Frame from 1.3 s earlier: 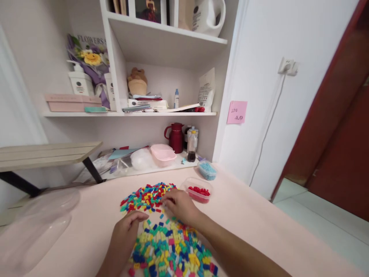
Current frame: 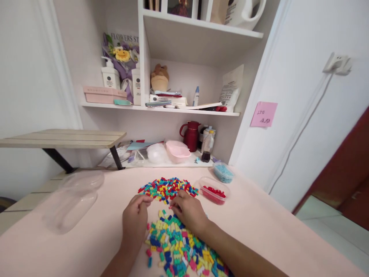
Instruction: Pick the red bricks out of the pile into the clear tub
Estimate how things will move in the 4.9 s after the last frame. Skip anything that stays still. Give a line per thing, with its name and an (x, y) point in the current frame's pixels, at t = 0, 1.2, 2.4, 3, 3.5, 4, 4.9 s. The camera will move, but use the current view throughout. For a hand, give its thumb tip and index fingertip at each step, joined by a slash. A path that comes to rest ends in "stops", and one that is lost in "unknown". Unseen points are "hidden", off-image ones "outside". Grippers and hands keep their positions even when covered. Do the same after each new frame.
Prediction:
left hand: (145, 205)/(152, 202) (143, 201)/(149, 199) (157, 209)/(167, 201) (156, 208)/(167, 204) (156, 211)/(169, 208) stops
right hand: (174, 208)/(171, 208) (181, 201)/(177, 196) (178, 206)/(169, 199) (181, 202)/(176, 205) (180, 202)/(173, 197) (178, 202)/(172, 204) (182, 202)/(176, 203)

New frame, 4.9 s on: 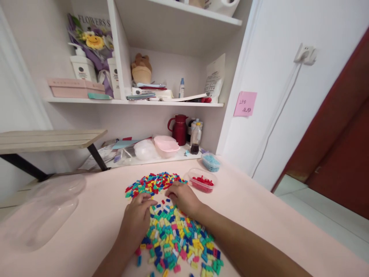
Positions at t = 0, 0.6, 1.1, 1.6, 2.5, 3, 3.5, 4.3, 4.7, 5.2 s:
small red brick: (168, 200) (198, 170) hidden hidden hidden hidden hidden hidden hidden hidden
small red brick: (163, 202) (163, 202) (163, 202) (161, 203) (171, 182) hidden hidden hidden hidden hidden
small red brick: hidden hidden hidden hidden hidden hidden hidden (168, 195) (168, 193) (173, 177)
right hand: (172, 196)/(165, 198) (204, 171)/(198, 173) (164, 196)/(158, 198) (165, 203)/(159, 202) (174, 184)/(171, 184) (198, 168)/(191, 167) (180, 194)/(177, 188) (174, 195)/(170, 195) (173, 192)/(169, 192) (177, 179)/(172, 178)

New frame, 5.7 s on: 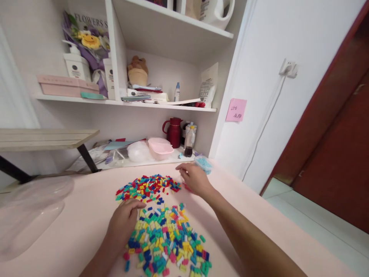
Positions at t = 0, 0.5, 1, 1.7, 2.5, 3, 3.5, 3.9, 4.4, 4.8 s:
right hand: (182, 172)/(176, 171) (164, 198)/(157, 197) (166, 200)/(163, 197) (164, 198)/(161, 199) (163, 198)/(161, 199) (160, 200)/(156, 200) (161, 198)/(158, 201) (162, 196)/(159, 200) (162, 196)/(161, 200) (165, 193)/(162, 197)

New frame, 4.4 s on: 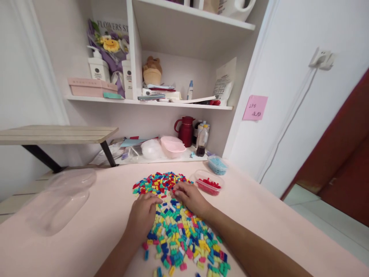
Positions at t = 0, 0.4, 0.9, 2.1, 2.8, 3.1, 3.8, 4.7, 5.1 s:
small red brick: (174, 192) (176, 189) (203, 172) hidden hidden hidden hidden hidden hidden
small red brick: hidden hidden hidden hidden hidden hidden (177, 200) (178, 198) (194, 175)
left hand: (152, 203)/(163, 205) (152, 203)/(163, 203) (152, 202)/(162, 203) (153, 202)/(163, 204) (152, 202)/(162, 203) (152, 202)/(162, 203) (153, 204)/(163, 200) (151, 204)/(160, 205) (144, 199)/(152, 198)
right hand: (176, 192)/(176, 196) (180, 189)/(177, 193) (207, 172)/(204, 173) (184, 194)/(180, 193) (182, 196)/(180, 197) (180, 197)/(179, 200) (180, 199)/(178, 201) (181, 198)/(179, 200) (197, 175)/(194, 177)

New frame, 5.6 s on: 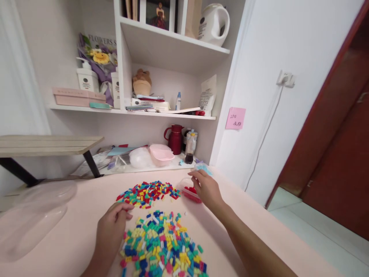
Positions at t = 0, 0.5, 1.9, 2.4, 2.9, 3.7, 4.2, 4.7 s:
left hand: (125, 211)/(132, 208) (126, 213)/(134, 211) (128, 215)/(137, 215) stops
right hand: (194, 179)/(188, 176) (189, 206)/(185, 207) (172, 208)/(164, 208) (173, 210)/(172, 208) (173, 207)/(170, 208) (173, 204)/(166, 197) (174, 205)/(168, 205) (172, 208)/(168, 208)

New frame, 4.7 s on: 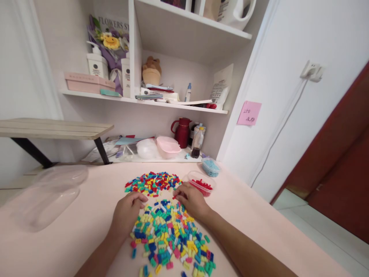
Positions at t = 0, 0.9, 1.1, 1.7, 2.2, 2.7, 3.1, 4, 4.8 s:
small red brick: (175, 197) (173, 197) (183, 181) hidden hidden hidden hidden hidden hidden
left hand: (139, 201)/(146, 202) (139, 201)/(146, 201) (137, 199)/(144, 200) (131, 197)/(138, 195) (144, 201)/(155, 196) (144, 203)/(154, 195) (145, 203)/(155, 196) (145, 208)/(160, 201) (125, 197)/(132, 193)
right hand: (178, 198)/(175, 197) (177, 196)/(176, 197) (186, 182)/(183, 182) (193, 181)/(186, 176) (163, 216)/(157, 197) (164, 209)/(160, 202) (163, 214)/(158, 198) (166, 206)/(160, 202) (165, 207)/(158, 203)

